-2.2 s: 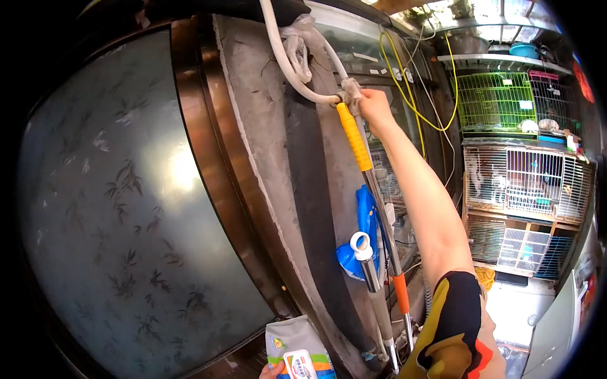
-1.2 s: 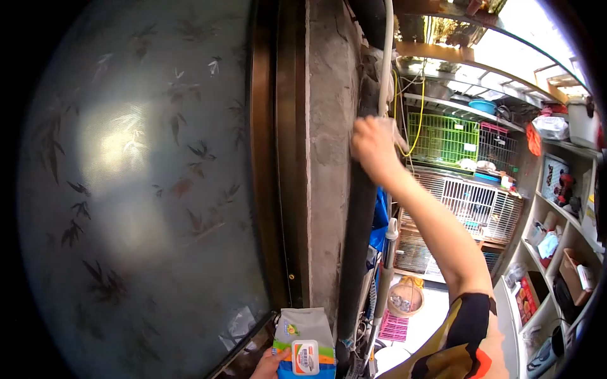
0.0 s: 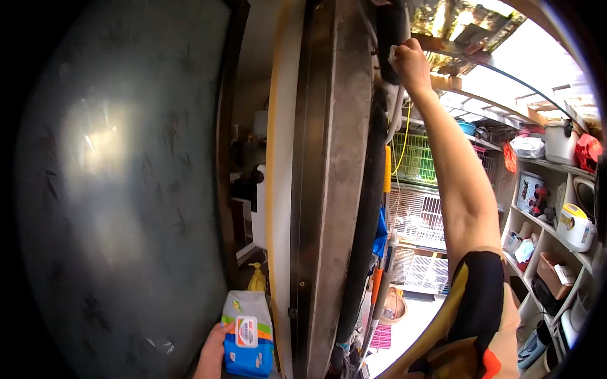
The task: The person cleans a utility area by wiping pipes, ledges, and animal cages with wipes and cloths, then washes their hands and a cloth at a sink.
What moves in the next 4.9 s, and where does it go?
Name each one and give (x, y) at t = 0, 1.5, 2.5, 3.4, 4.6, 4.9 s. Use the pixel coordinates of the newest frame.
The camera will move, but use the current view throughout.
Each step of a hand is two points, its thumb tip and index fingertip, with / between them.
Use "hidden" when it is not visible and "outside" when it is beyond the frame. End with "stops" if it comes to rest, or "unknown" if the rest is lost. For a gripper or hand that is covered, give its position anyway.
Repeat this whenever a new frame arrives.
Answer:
white cleaning wipe: (395, 55) (324, 331) (270, 281) (234, 263) (265, 269) (254, 262)
blue and grey pack of wipes: (248, 334) (217, 341) (193, 290) (162, 265) (275, 244) (286, 254)
metal wire sink rack: hidden (210, 304) (198, 268) hidden (290, 239) (300, 249)
frosted glass door: (128, 194) (209, 284) hidden hidden hidden hidden
left hand: (234, 323)/(237, 320) (206, 332)/(206, 331) (187, 277)/(186, 278) (166, 255)/(165, 258) (275, 242)/(279, 244) (286, 252)/(288, 253)
right hand: (398, 56)/(398, 51) (331, 326)/(326, 325) (276, 277)/(273, 277) (237, 261)/(238, 261) (272, 269)/(274, 269) (257, 263)/(261, 264)

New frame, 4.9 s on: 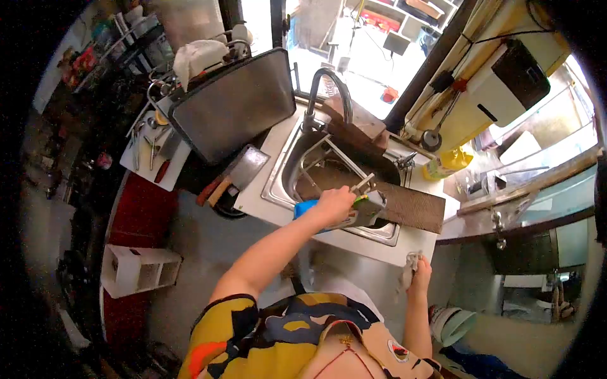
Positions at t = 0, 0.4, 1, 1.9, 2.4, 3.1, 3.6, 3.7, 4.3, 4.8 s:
white cleaning wipe: (410, 270) (412, 248) (402, 220) (334, 160) (337, 155) (336, 146) (345, 155) hidden hidden hidden
blue and grey pack of wipes: (341, 211) (342, 193) (311, 182) (250, 168) stops
metal wire sink rack: (332, 172) (328, 173) (313, 162) stops
left hand: (349, 210)/(347, 203) (351, 187)/(347, 182) (314, 168)/(317, 167) (308, 137)/(311, 127) (320, 137)/(318, 127) (323, 138)/(321, 132) (338, 156)/(340, 146) (330, 145)/(332, 136) (345, 159)/(349, 148) (338, 153)/(340, 144)
right hand: (417, 260)/(413, 254) (422, 238)/(419, 233) (407, 211)/(403, 208) (349, 162)/(347, 155) (349, 158)/(350, 150) (355, 146)/(346, 141) (339, 158)/(335, 154) (331, 148)/(327, 143) (348, 157)/(343, 152) (340, 158)/(334, 155)

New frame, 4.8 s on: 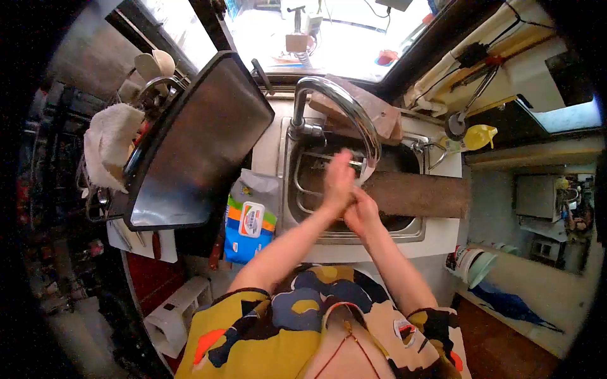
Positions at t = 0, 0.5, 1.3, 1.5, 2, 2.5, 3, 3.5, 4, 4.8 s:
left hand: (354, 176)/(353, 160) (358, 182)/(356, 164) (365, 193)/(365, 173) (354, 178)/(350, 160) (360, 186)/(359, 168) (353, 170)/(357, 167) (361, 175)/(358, 158) (357, 177)/(354, 159) (386, 193)/(383, 167) (327, 157)/(327, 156)
right hand: (358, 182)/(347, 174) (365, 172)/(350, 165) (373, 171)/(354, 164) (363, 178)/(345, 172) (386, 173)/(352, 165) (385, 175)/(359, 167) (361, 177)/(345, 170) (365, 175)/(349, 167) (386, 166)/(364, 156) (353, 173)/(355, 174)

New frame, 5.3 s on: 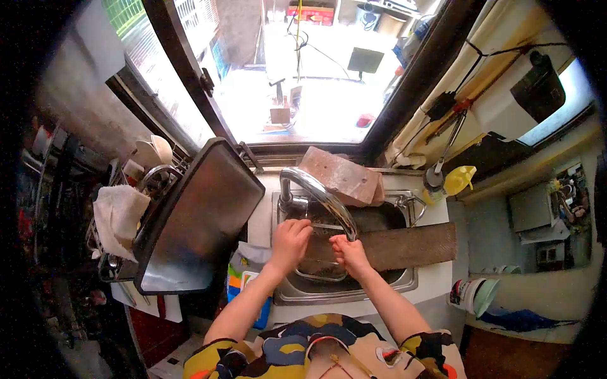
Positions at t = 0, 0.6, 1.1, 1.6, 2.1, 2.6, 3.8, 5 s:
white cleaning wipe: (344, 247) (343, 249) (346, 253) (353, 252) (350, 245) (419, 35) (381, 78) (345, 69)
left hand: (307, 238)/(311, 229) (325, 247)/(327, 238) (335, 250)/(335, 246) (335, 255)/(335, 244) (346, 256)/(344, 237) (288, 233)/(288, 224) (287, 228)/(286, 228) (271, 241)/(272, 231)
right hand: (337, 236)/(333, 242) (354, 233)/(341, 235) (348, 255)/(345, 244) (352, 262)/(351, 260) (360, 241)/(361, 239) (421, 46)/(426, 40) (384, 79)/(385, 80) (345, 70)/(344, 68)

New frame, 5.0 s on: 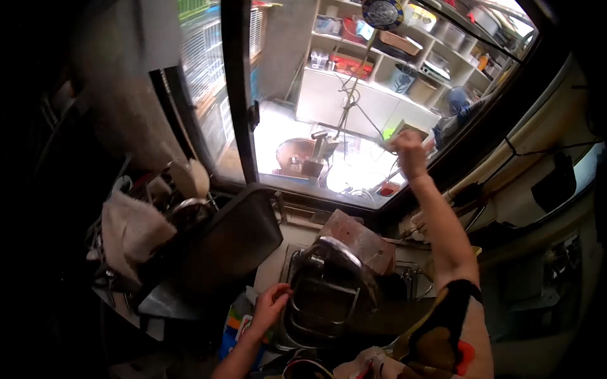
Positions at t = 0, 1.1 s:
white cleaning wipe: (392, 144) outside
left hand: (286, 296)/(288, 286) outside
right hand: (392, 145)/(392, 143) outside

